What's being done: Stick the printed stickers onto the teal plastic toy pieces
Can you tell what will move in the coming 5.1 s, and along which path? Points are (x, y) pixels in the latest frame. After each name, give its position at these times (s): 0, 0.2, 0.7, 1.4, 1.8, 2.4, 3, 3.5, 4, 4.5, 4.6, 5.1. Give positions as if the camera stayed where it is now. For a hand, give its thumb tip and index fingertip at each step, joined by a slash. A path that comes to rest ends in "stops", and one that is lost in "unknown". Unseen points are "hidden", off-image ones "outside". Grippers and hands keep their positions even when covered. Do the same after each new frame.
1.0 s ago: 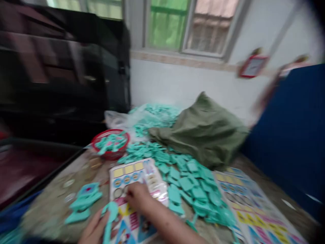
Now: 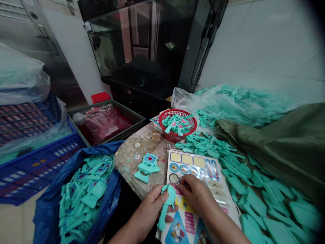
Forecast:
teal round-headed toy piece: (166, 203) (166, 202) (165, 201) (173, 209) (172, 209) (173, 209) (163, 207) (144, 154) (141, 156) stops
teal round-headed toy piece: hidden hidden hidden hidden hidden hidden hidden hidden hidden (212, 173) (184, 192) (172, 202)
pink semicircle sticker: (178, 191) (178, 189) (183, 192) (174, 200) (172, 201) (172, 201) (167, 201) (152, 170) (144, 151) stops
left hand: (171, 191)/(173, 190) (170, 191)/(172, 190) (166, 191)/(170, 188) (170, 204)/(171, 189) (168, 205)/(168, 188) (169, 206)/(168, 189) (167, 197)/(166, 197) (147, 153)/(143, 146) (151, 179)/(152, 172) (178, 208)/(180, 196) (180, 209)/(181, 193) (174, 200)/(175, 198)
right hand: (181, 184)/(182, 188) (180, 183)/(182, 187) (187, 189)/(192, 196) (180, 198)/(185, 207) (178, 198)/(183, 206) (178, 199)/(183, 206) (198, 198)/(204, 201) (234, 187)/(235, 181) (244, 170)/(247, 170) (225, 188)/(220, 184) (202, 210)/(190, 192) (201, 190)/(195, 194)

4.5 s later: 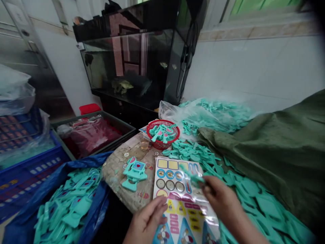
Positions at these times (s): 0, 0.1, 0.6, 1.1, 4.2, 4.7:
teal round-headed toy piece: (192, 175) (169, 195) (157, 205) (160, 201) hidden (155, 213)
left hand: (160, 207)/(164, 198) (162, 208)/(165, 196) (158, 202)/(160, 201) (162, 199)/(163, 196) unknown
right hand: (202, 187)/(199, 185) (184, 210)/(174, 195) (182, 191)/(178, 196) (181, 189)/(182, 195) unknown

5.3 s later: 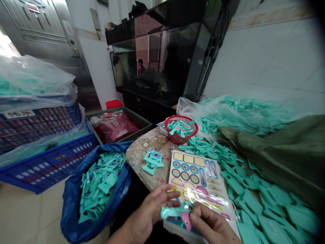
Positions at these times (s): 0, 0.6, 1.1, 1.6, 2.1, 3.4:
teal round-headed toy piece: (178, 211) (172, 202) (175, 201) stops
pink semicircle sticker: (186, 220) (188, 205) (179, 194) (176, 192) stops
left hand: (166, 191)/(176, 190) (173, 193)/(178, 197) (175, 195)/(174, 185) (177, 199)/(178, 185) stops
right hand: (189, 212)/(195, 227) (193, 198)/(195, 212) (183, 191)/(185, 204) (180, 193)/(183, 203) stops

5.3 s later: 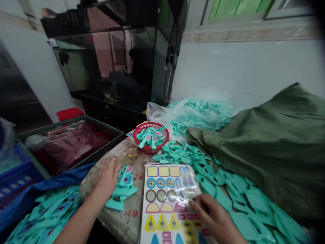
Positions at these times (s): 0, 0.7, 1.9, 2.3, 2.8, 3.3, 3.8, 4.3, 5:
teal round-headed toy piece: hidden hidden (154, 220) (155, 220) (153, 220) (153, 241) (154, 235) (163, 237) (162, 237)
pink semicircle sticker: (180, 207) (180, 207) (180, 207) (182, 210) (181, 218) (165, 226) (169, 237) (163, 223) (160, 224)
left hand: (120, 163)/(120, 159) (147, 208)/(150, 200) (156, 216)/(157, 208) (156, 217)/(158, 210) (152, 214)/(156, 206) (159, 242)/(161, 221) (152, 220)/(152, 210) (160, 227)/(159, 222) (159, 229)/(158, 223)
right hand: (191, 200)/(195, 209) (204, 173)/(210, 180) (186, 201)/(189, 207) (180, 202)/(186, 203) (183, 211)/(189, 221) (171, 217)/(178, 225) (171, 227)/(176, 240) (167, 217)/(174, 228) (166, 218)/(173, 228)

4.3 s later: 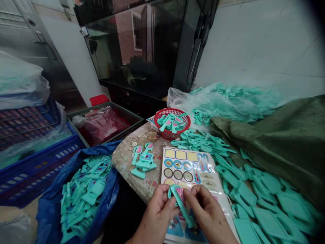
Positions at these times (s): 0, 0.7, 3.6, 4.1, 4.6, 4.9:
teal round-headed toy piece: (180, 203) (179, 203) (150, 141) stops
teal round-headed toy piece: hidden hidden hidden (197, 222) (168, 203) (168, 202)
left hand: (179, 195)/(177, 192) (178, 196)/(176, 192) (157, 190)/(162, 187) (184, 225)/(193, 204) (170, 197)/(173, 194) (170, 194)/(170, 186)

